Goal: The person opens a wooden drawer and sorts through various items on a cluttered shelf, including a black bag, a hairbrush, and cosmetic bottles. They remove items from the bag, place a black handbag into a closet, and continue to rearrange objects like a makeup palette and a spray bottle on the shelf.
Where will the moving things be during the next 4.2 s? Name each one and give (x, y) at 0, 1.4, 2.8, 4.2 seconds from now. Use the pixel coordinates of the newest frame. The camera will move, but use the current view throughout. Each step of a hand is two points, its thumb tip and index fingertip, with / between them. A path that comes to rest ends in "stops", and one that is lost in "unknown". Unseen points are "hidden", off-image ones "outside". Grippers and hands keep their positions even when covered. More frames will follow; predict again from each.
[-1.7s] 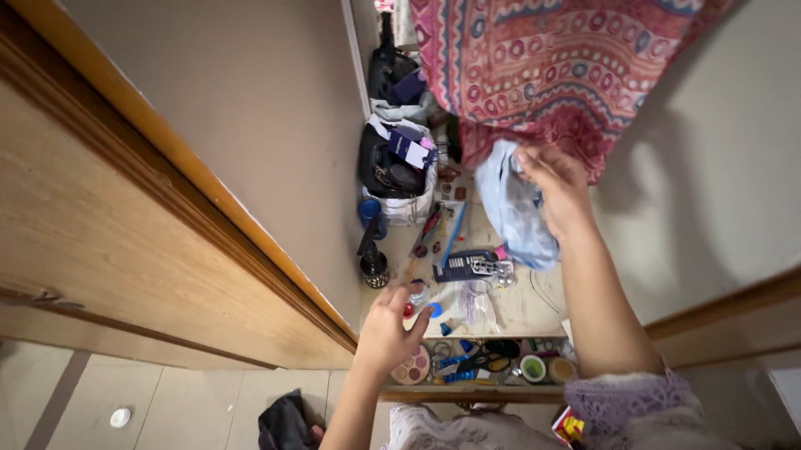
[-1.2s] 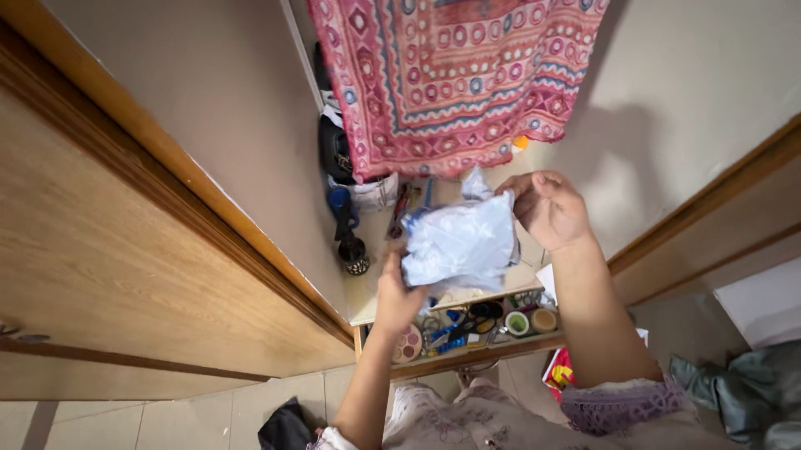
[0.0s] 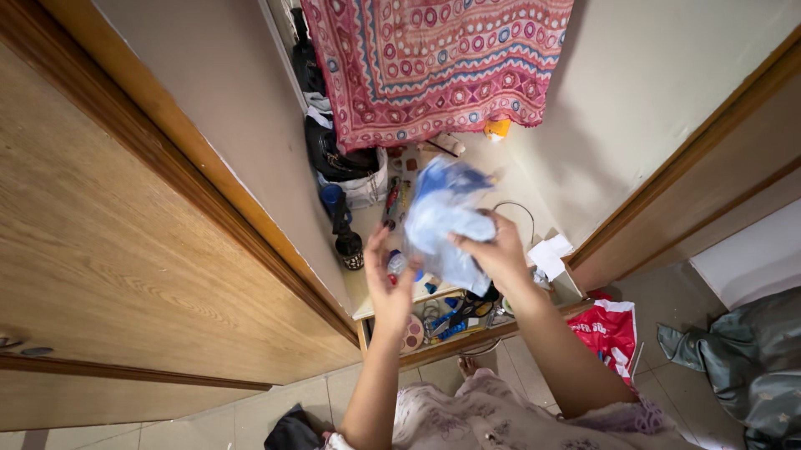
blue patterned cloth: (446, 225) (444, 278) (476, 299) (522, 160)
left hand: (415, 263)/(387, 230) (448, 276)/(436, 251) (455, 303)/(436, 288) (444, 260)/(439, 265)
right hand: (453, 239)/(460, 217) (456, 302)/(457, 277) (485, 297)/(481, 276) (485, 182)/(472, 173)

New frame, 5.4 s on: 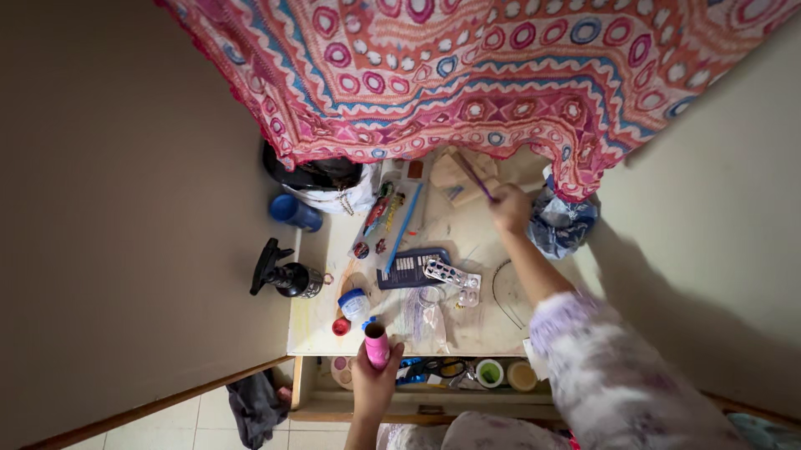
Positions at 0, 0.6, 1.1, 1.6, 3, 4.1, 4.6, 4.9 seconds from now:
pink pencil tube: (377, 346) (398, 420) outside outside outside outside outside outside
purple pencil: (476, 179) (455, 382) hidden hidden hidden hidden hidden hidden
wooden drawer: (432, 387) (432, 387) (452, 410) (459, 415) (452, 440) stops
left hand: (400, 346)/(390, 345) (428, 404)/(417, 389) outside outside outside outside outside outside
right hand: (488, 201)/(491, 194) (419, 406)/(419, 398) outside/(421, 449) outside (540, 421)/(538, 409) outside outside outside

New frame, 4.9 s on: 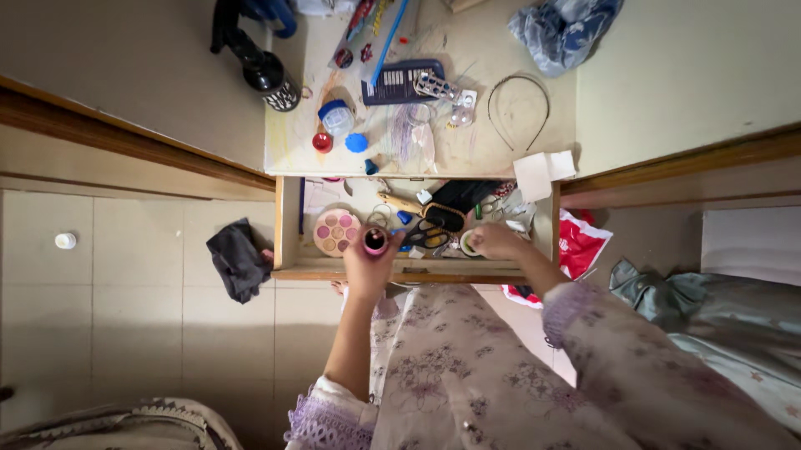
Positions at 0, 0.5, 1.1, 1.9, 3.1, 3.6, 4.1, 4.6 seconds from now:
pink pencil tube: (376, 241) (354, 247) (372, 238) (394, 233) (322, 231) (315, 225) (309, 226) (344, 225)
green pencil: hidden hidden (463, 253) (500, 181) (315, 222) (308, 218) (302, 219) (349, 204)
yellow pencil: hidden hidden hidden hidden hidden (393, 231) (416, 233) (391, 172)
black scissors: (423, 236) (423, 236) (423, 236) (423, 236) (423, 236) (409, 211) (412, 205) (412, 205)
left hand: (399, 236)/(387, 238) (378, 234)/(369, 243) (394, 228)/(385, 234) (418, 229)/(400, 230) (342, 238)/(332, 224) (334, 228)/(325, 219) (328, 227)/(318, 219) (365, 226)/(346, 214)
right hand: (476, 247)/(472, 243) (488, 244)/(485, 224) (485, 251)/(485, 225) (484, 202)/(480, 192) (423, 245)/(414, 245) (413, 226)/(415, 229) (424, 238)/(429, 234) (365, 197)/(365, 188)

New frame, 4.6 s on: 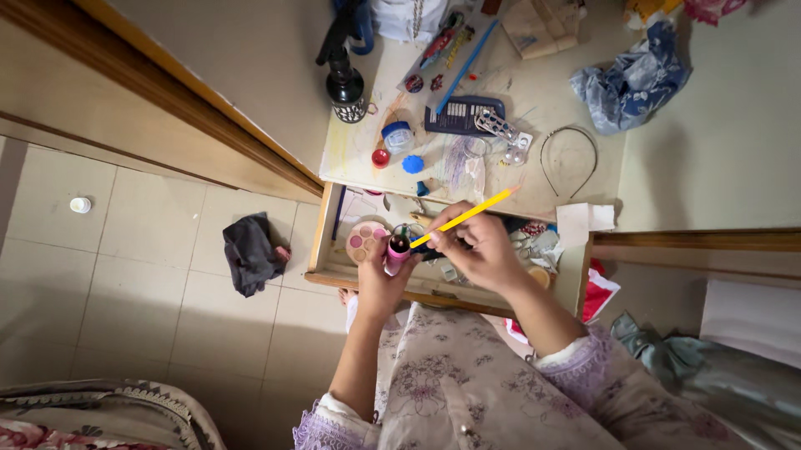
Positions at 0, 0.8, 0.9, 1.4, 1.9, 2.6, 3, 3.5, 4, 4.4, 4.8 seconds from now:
pink pencil tube: (397, 252) (315, 279) (306, 284) (278, 296) (278, 293) (369, 263) (435, 276) (429, 281) (388, 287) (376, 293) (383, 288)
yellow pencil: (462, 217) (319, 269) (310, 275) hidden hidden hidden hidden hidden hidden hidden hidden
dark violet pencil: (338, 212) hidden hidden hidden hidden (459, 222) (476, 271) (435, 265) hidden hidden hidden
black scissors: (447, 239) (447, 239) (447, 239) (447, 239) (447, 239) (447, 239) (455, 254) (466, 273) (445, 262) (463, 267) (502, 264)
left hand: (416, 256)/(400, 243) (337, 276)/(321, 263) (328, 281)/(310, 267) (299, 291)/(282, 276) (300, 287)/(283, 273) (391, 268)/(373, 247) (459, 288)/(444, 257) (458, 291)/(442, 264) (413, 291)/(397, 273) (399, 294)/(386, 281) (405, 291)/(393, 279)
right hand: (435, 236)/(436, 228) (372, 245)/(377, 241) (357, 239)/(362, 238) (338, 203)/(335, 201) (332, 221)/(334, 219) (452, 223)/(452, 207) (454, 282)/(463, 272) (508, 267)/(510, 257) (477, 279)/(471, 258) (492, 272)/(483, 255) (513, 278)/(520, 255)

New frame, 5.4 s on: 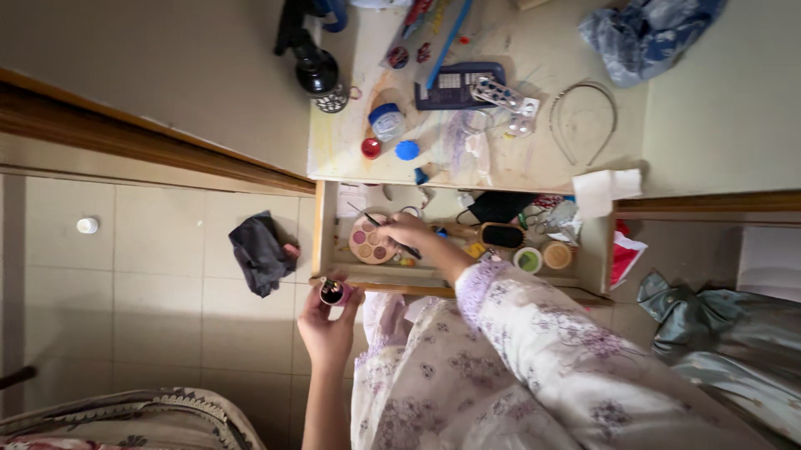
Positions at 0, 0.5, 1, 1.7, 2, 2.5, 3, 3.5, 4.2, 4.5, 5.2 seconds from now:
pink pencil tube: (333, 292) (291, 309) (309, 294) (325, 289) (345, 281) (394, 259) (411, 260) (409, 250) (423, 268) (462, 277) (413, 273)
black scissors: (386, 233) (340, 206) (341, 227) stops
round makeup palette: (373, 239) (373, 239) (375, 237) (363, 238) (438, 244) (570, 177) (611, 149) stops
wooden hairbrush: (486, 234) (486, 234) (486, 234) (486, 234) (486, 234) (486, 234) (486, 234) (475, 244) (532, 242) (534, 211) (512, 150)
left hand: (360, 291)/(346, 281) (316, 303)/(305, 296) (333, 292)/(322, 283) (352, 290)/(338, 275) (372, 282)/(357, 265) (420, 265)/(408, 246) (435, 266)/(422, 246) (434, 257)/(421, 238) (452, 265)/(444, 258) (492, 267)/(480, 268) (438, 254)/(430, 259)
right hand: (379, 232)/(385, 237) (342, 207)/(339, 192) (370, 239)/(380, 211) (372, 238)/(379, 232) (459, 243)/(460, 233) (598, 205)/(606, 201) (612, 199)/(625, 204) (501, 264)/(508, 231) (551, 244)/(557, 213) (548, 175)/(549, 165) (525, 98)/(533, 81)

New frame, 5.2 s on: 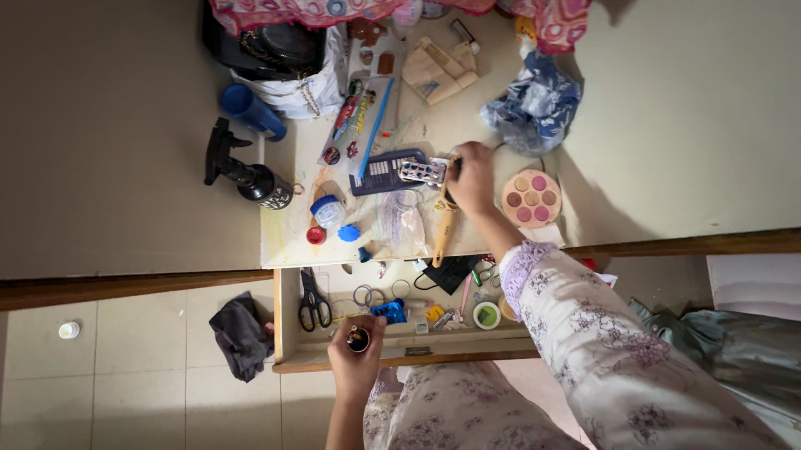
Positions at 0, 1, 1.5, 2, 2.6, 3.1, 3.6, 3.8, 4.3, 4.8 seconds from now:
pink pencil tube: (359, 339) (321, 311) (228, 296) (215, 267) (255, 218) (256, 208) (272, 193) (286, 186) (285, 194) (272, 200)
silver pill blister packs: (423, 172) (367, 175) (260, 267) (243, 234) (279, 187) (280, 178) (298, 166) (313, 159) (308, 165) (292, 171)
purple and white box: hidden hidden hidden hidden outside outside (379, 42) (416, 89) (371, 30) hidden
pink patterned cloth: (400, 13) (400, 13) (400, 13) (400, 13) outside outside stops
left hand: (381, 319)/(375, 324) (345, 293)/(340, 294) (256, 271)/(263, 277) (240, 239)/(243, 250) (280, 190)/(281, 201) (284, 181)/(282, 192) (299, 170)/(298, 179) (315, 164)/(313, 175) (312, 169)/(310, 177) (297, 174)/(297, 180)
right hand: (451, 167)/(454, 153) (375, 198)/(364, 166) (286, 291)/(257, 248) (214, 79)/(199, 41) (276, 7)/outside (285, 2)/outside (409, 77)/(420, 55) (448, 116)/(449, 104) (249, 65)/(245, 5) (284, 31)/outside

